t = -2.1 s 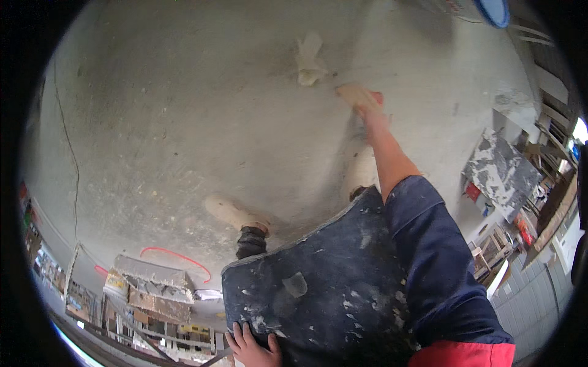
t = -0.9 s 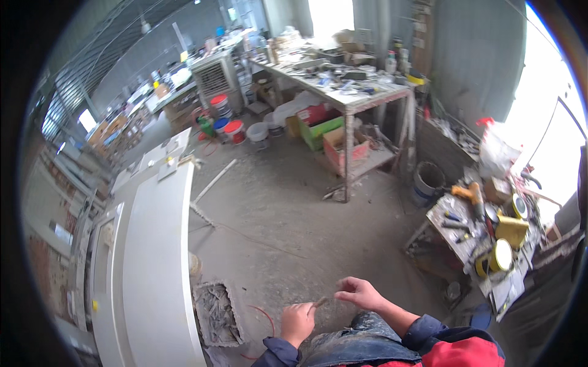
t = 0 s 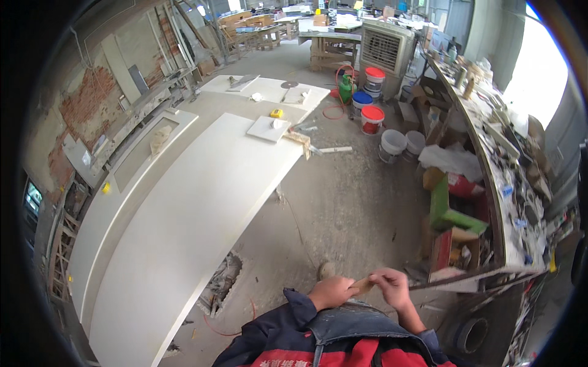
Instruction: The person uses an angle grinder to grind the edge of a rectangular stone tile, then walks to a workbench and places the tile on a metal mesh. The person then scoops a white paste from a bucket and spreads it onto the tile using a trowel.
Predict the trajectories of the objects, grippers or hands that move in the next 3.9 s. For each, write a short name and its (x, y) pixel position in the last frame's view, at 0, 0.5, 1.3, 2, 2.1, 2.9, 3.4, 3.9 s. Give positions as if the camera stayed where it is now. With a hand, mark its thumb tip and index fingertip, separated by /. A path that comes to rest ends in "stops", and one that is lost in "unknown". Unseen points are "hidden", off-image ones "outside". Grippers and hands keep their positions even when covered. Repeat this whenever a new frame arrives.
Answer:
brown cardboard piece: (363, 285) (350, 180) (365, 101) (290, 104) (288, 104) stops
left hand: (358, 291)/(350, 288) (345, 202)/(339, 208) (353, 118)/(350, 122) (297, 122)/(296, 129) (297, 124)/(294, 134) (327, 86)/(327, 89) (279, 74)/(277, 78) (260, 81)/(259, 83)
right hand: (376, 276)/(373, 274) (365, 185)/(364, 184) (385, 103)/(383, 107) (343, 75)/(342, 77) (332, 73)/(331, 75) (268, 74)/(266, 77) (246, 74)/(240, 74) (233, 79)/(230, 81)

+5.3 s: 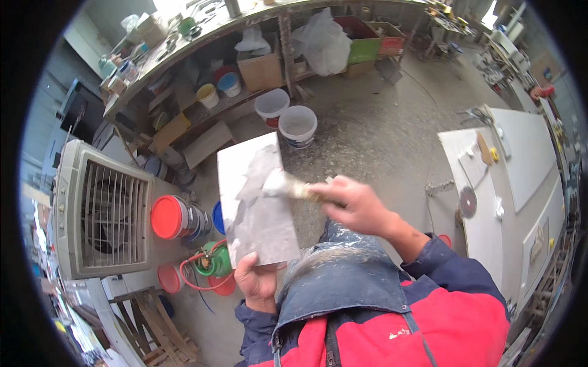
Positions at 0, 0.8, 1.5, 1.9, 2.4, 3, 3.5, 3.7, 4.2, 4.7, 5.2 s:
rectangular grey and white tile: (257, 202) (197, 193) (235, 234) (261, 169) (262, 144) (257, 177) (255, 178) (255, 178) (260, 183) (256, 179) (256, 179)
putty knife: (296, 188) (222, 140) (179, 167) (171, 178) (200, 191) (246, 199) (245, 198) (244, 198) (221, 198) (171, 192) (172, 203)
left hand: (256, 258)/(252, 228) (220, 218)/(208, 218) (234, 208)/(238, 227) (261, 137)/(269, 155) (258, 121)/(269, 128) (245, 152)/(253, 152) (246, 157)/(251, 161) (250, 155)/(252, 162) (261, 162)/(258, 167) (258, 115)/(266, 119) (268, 103)/(271, 98)
right hand: (329, 208)/(315, 188) (251, 142)/(234, 143) (182, 153)/(184, 157) (174, 164)/(176, 168) (198, 176)/(199, 180) (242, 192)/(240, 195) (245, 190)/(243, 196) (245, 189)/(243, 192) (224, 187)/(226, 189) (176, 189)/(176, 193) (174, 204)/(172, 206)

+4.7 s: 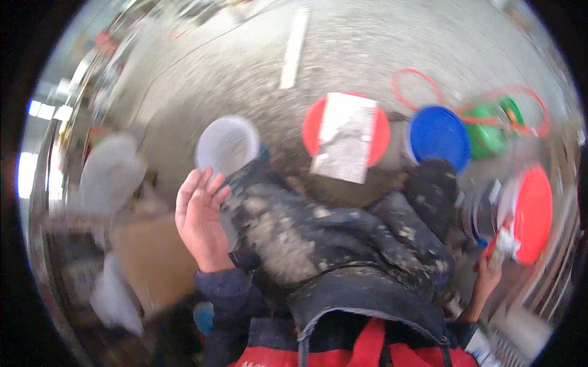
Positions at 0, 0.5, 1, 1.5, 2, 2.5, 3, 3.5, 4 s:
putty knife: (501, 250) (517, 219) (473, 161) (498, 185) (395, 132) (441, 100) (411, 117) (369, 137) (277, 162)
open white bucket with teal label: (230, 147) (230, 147) (230, 147) (230, 147) (230, 147) (230, 147) (230, 147) (233, 161) (252, 155)
left hand: (196, 193)/(197, 175) (213, 250)/(205, 255) (220, 238)/(212, 235) (288, 163)/(289, 146) (235, 213)/(229, 199) (305, 169)/(304, 170) (219, 145)/(212, 139) (212, 160)/(207, 162) (240, 139)/(232, 140)
right hand: (483, 253)/(486, 249) (503, 228)/(505, 228) (452, 189)/(462, 186) (475, 193)/(480, 190) (403, 147)/(407, 142) (426, 120)/(432, 119) (403, 140)/(408, 137) (378, 152)/(377, 153) (287, 163)/(292, 162)

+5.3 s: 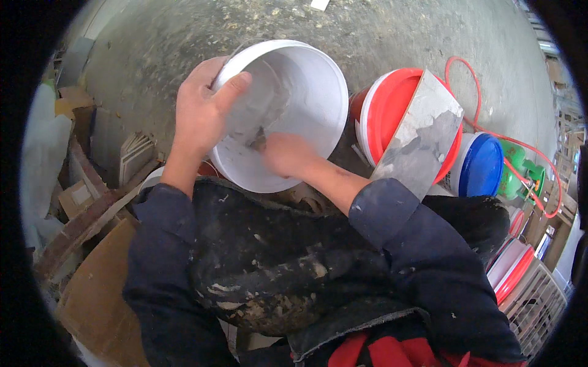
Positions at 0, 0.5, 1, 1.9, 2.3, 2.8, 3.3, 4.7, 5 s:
rectangular grey and white tile: (420, 136) (420, 136) (420, 136) (420, 136) (420, 136) (420, 136) (420, 136) (454, 155) (447, 151)
putty knife: (259, 140) (284, 99) (287, 94) (271, 114) (257, 97) (470, 181) (482, 201) (482, 221) (479, 230)
open white bucket with teal label: (277, 117) (281, 117) (285, 114) (283, 111) (279, 106) (205, 100) (213, 114) stops
left hand: (247, 75)/(235, 65) (255, 77)/(241, 63) (264, 72)/(251, 59) (261, 66)/(249, 56) (244, 63)/(235, 59) (168, 76)/(165, 75) (390, 188)/(384, 175) (409, 278)/(422, 184) (409, 275)/(415, 181)
right hand: (268, 152)/(279, 164) (294, 114)/(296, 116) (298, 115)/(304, 115) (279, 125)/(289, 123) (269, 109)/(276, 119) (479, 214)/(472, 188) (480, 231)/(479, 211) (468, 254)/(483, 237) (464, 258)/(479, 243)

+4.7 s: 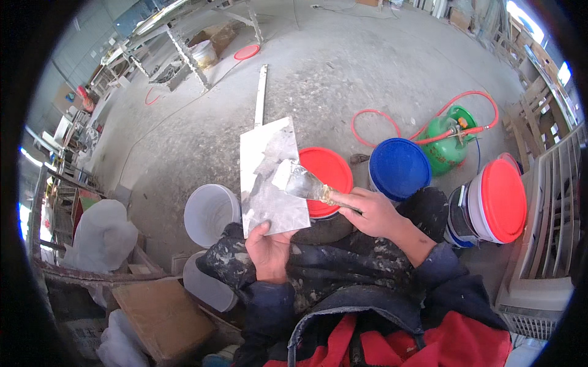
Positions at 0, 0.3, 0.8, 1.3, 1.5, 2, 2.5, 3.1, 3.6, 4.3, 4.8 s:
rectangular grey and white tile: (274, 177) (269, 178) (265, 178) (268, 175) (263, 174) (221, 152) (225, 172) (218, 178) (219, 179) (221, 181) (228, 184)
putty knife: (314, 188) (322, 193) (326, 191) (322, 190) (328, 201) (369, 172) (376, 177) (377, 164) (319, 219) (382, 159) (335, 176)
red bucket lid: (319, 182) (319, 182) (319, 182) (319, 182) (319, 182) (319, 182) (319, 182) (319, 182) (325, 178) (404, 156) (401, 158)
left hand: (268, 225)/(267, 195) (267, 224)/(262, 195) (267, 225)/(263, 195) (260, 233)/(257, 194) (253, 233)/(251, 197) (213, 205)/(211, 179) (222, 215)/(217, 192) (214, 217)/(211, 198) (217, 217)/(212, 196) (220, 217)/(215, 197) (226, 218)/(221, 201)
right hand: (344, 212)/(333, 195) (348, 217)/(335, 199) (352, 216)/(342, 199) (344, 201)/(336, 205) (347, 214)/(341, 218) (383, 187)/(385, 181) (390, 189)/(391, 183) (384, 181)/(389, 174) (337, 211)/(336, 207) (390, 171)/(395, 161) (343, 178)/(349, 174)

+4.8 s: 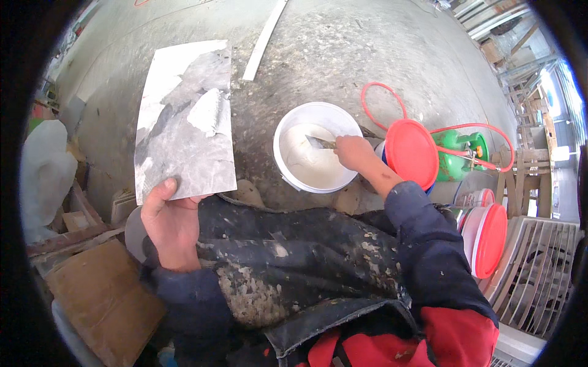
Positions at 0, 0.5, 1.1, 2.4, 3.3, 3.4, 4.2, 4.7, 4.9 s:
rectangular grey and white tile: (185, 122) (181, 126) (191, 120) (266, 114) (219, 88) (220, 90) (264, 110) (235, 98) (240, 105)
putty knife: (326, 144) (319, 152) (306, 165) (363, 79) (380, 113) (383, 110) (377, 77) (347, 148) (367, 145)
left hand: (169, 183)/(167, 147) (162, 187)/(159, 157) (172, 180)/(169, 147) (220, 184)/(240, 133) (201, 193)/(191, 130) (201, 194)/(190, 132) (226, 197)/(221, 141) (213, 187)/(209, 141) (215, 182)/(215, 139)
right hand: (336, 151)/(344, 148) (328, 159)/(335, 157) (312, 168)/(319, 175) (387, 102)/(377, 75) (388, 140)/(378, 128) (396, 138)/(383, 125) (403, 98)/(384, 77) (349, 174)/(355, 162) (374, 161)/(363, 155)

